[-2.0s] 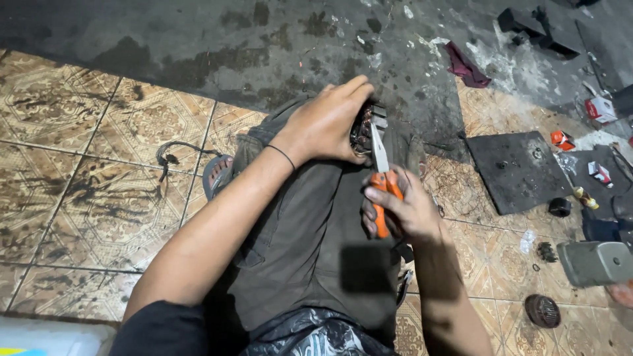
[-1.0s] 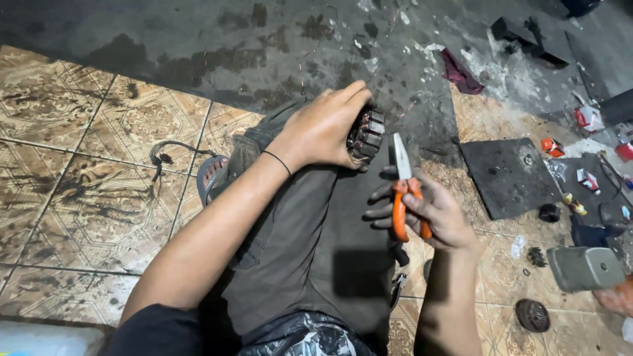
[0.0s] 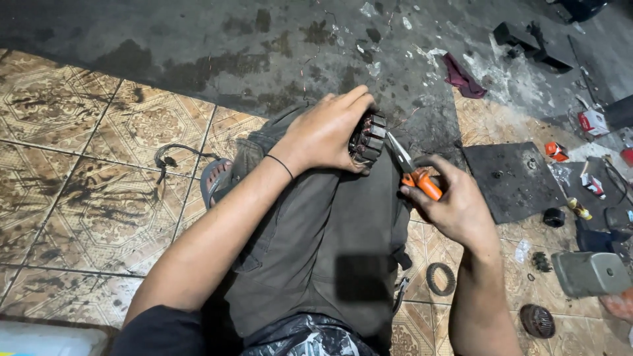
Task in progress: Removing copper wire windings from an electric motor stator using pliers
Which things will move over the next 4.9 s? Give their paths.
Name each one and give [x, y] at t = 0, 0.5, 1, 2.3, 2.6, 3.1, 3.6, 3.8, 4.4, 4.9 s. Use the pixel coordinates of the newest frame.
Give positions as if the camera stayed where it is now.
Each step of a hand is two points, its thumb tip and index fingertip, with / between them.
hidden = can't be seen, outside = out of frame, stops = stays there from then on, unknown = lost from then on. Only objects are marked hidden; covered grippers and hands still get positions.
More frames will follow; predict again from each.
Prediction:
orange-handled needle-nose pliers: [415, 174] [422, 170] [419, 163] [396, 159] [416, 189] [444, 142] [431, 182] [428, 182] [419, 167] [395, 145]
right hand: [404, 197]/[414, 170] [418, 185]/[430, 177] [417, 178]/[430, 168] [390, 179]/[395, 158] [404, 206]/[406, 185] [429, 152]/[436, 150] [432, 204]/[429, 182] [431, 203]/[426, 179] [423, 185]/[423, 165] [391, 163]/[395, 150]

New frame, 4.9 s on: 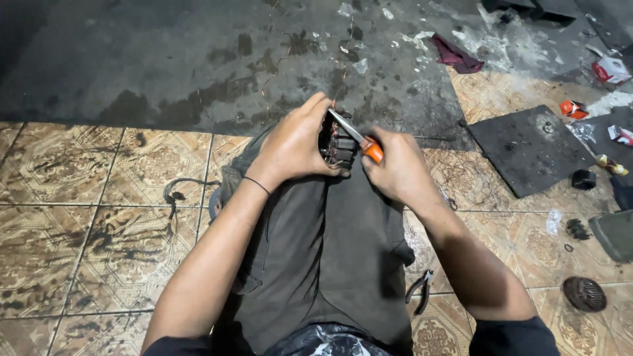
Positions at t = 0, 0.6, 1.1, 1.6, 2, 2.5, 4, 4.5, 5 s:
orange-handled needle-nose pliers: [365, 143] [364, 154] [439, 171] [409, 155] [395, 155] [384, 153] [419, 166] [414, 188] [396, 172]
right hand: [364, 162]/[366, 148] [366, 170]/[367, 149] [433, 191]/[432, 174] [407, 171]/[402, 152] [396, 174]/[385, 140] [379, 171]/[374, 140] [407, 182]/[411, 165] [408, 207]/[407, 183] [395, 186]/[387, 158]

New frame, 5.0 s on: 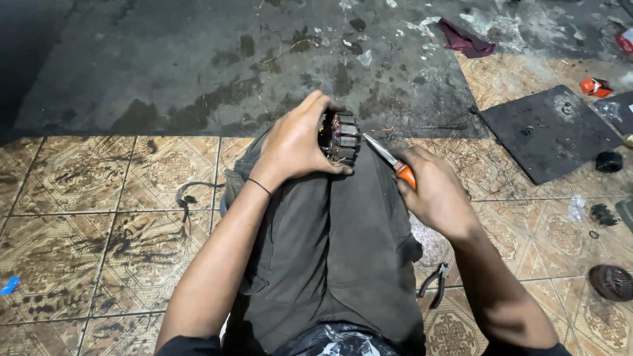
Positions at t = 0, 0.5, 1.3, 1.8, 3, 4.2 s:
orange-handled needle-nose pliers: [400, 167] [395, 168] [401, 172] [425, 160] [386, 171] [400, 163]
right hand: [399, 181]/[390, 154] [390, 185]/[387, 162] [389, 186]/[393, 173] [414, 171]/[421, 157] [382, 193]/[383, 169] [405, 183]/[400, 156]

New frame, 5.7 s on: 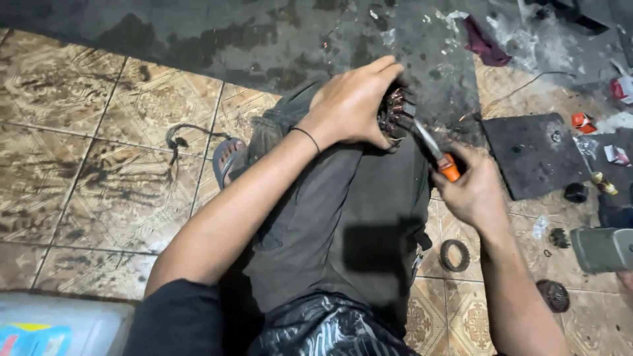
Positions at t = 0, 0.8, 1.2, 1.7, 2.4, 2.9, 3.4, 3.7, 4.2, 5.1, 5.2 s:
orange-handled needle-nose pliers: [443, 161] [456, 87] [459, 109] [497, 86] [488, 275] [442, 140] [439, 134] [434, 136] [430, 136] [431, 134] [437, 132]
left hand: [380, 146]/[397, 68] [384, 147]/[396, 80] [385, 141]/[390, 65] [387, 145]/[398, 82] [380, 145]/[391, 75] [379, 146]/[386, 75] [382, 153]/[388, 69] [380, 153]/[387, 71] [380, 148]/[388, 74] [385, 151]/[391, 77] [389, 155]/[395, 76]
right hand: [441, 180]/[439, 156] [459, 104]/[455, 76] [458, 132]/[454, 89] [481, 103]/[502, 79] [480, 291]/[474, 272] [438, 157]/[446, 154] [434, 153]/[436, 137] [427, 154]/[425, 138] [430, 157]/[434, 126] [431, 153]/[434, 140] [433, 147]/[434, 135]

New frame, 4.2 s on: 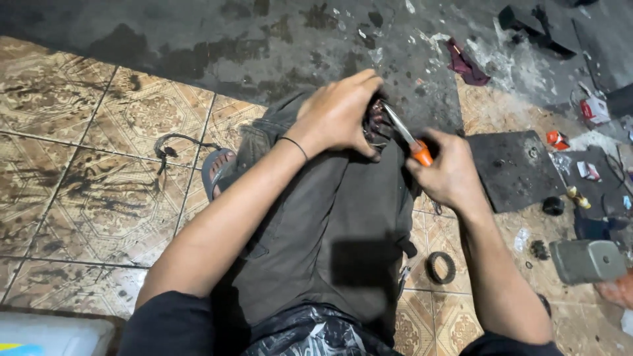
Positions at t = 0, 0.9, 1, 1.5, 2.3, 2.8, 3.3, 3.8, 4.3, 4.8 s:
round motor stator with copper windings: [377, 124] [379, 121] [383, 125] [379, 129] [382, 119] [425, 36] [370, 41] [358, 53] [345, 70] [361, 36]
orange-handled needle-nose pliers: [415, 146] [416, 144] [421, 142] [420, 149] [440, 179] [475, 60] [394, 34] [374, 52] [367, 58] [400, 41]
left hand: [368, 157]/[376, 87] [373, 159]/[379, 89] [377, 163]/[382, 88] [367, 168]/[388, 83] [376, 160]/[388, 83] [411, 72]/outside [361, 71]/[370, 6] [355, 74]/[361, 21] outside [322, 4]/[317, 22]
right hand: [416, 166]/[419, 137] [416, 162]/[419, 150] [418, 156]/[419, 146] [415, 169]/[416, 148] [424, 191]/[433, 165] [447, 46]/[454, 50] [370, 37]/[384, 46] [358, 59]/[364, 57] [353, 68]/[359, 66] [375, 43]/[386, 40]

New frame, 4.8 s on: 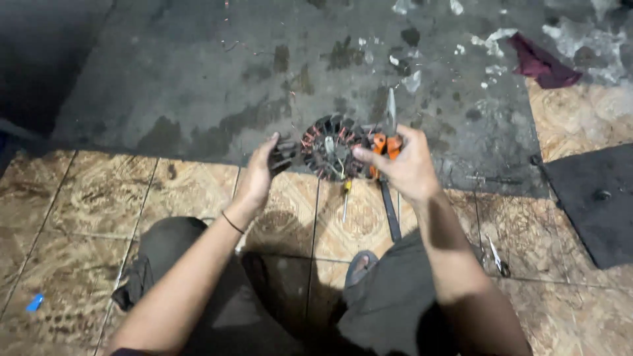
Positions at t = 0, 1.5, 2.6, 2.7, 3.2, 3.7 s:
round motor stator with copper windings: [333, 148] [312, 165] [287, 152] [286, 152] [294, 157] [299, 157]
orange-handled needle-nose pliers: [388, 141] [382, 157] [358, 170] [356, 166] [357, 172] [355, 171]
left hand: [276, 130]/[287, 133] [292, 147]/[303, 157] [276, 135]/[274, 146] [279, 135]/[277, 146] [289, 136]/[286, 144] [306, 142]/[300, 148]
right hand: [353, 153]/[369, 143] [366, 169]/[363, 149] [353, 183]/[353, 161] [348, 180]/[349, 160] [353, 178]/[353, 168] [342, 186]/[349, 172]

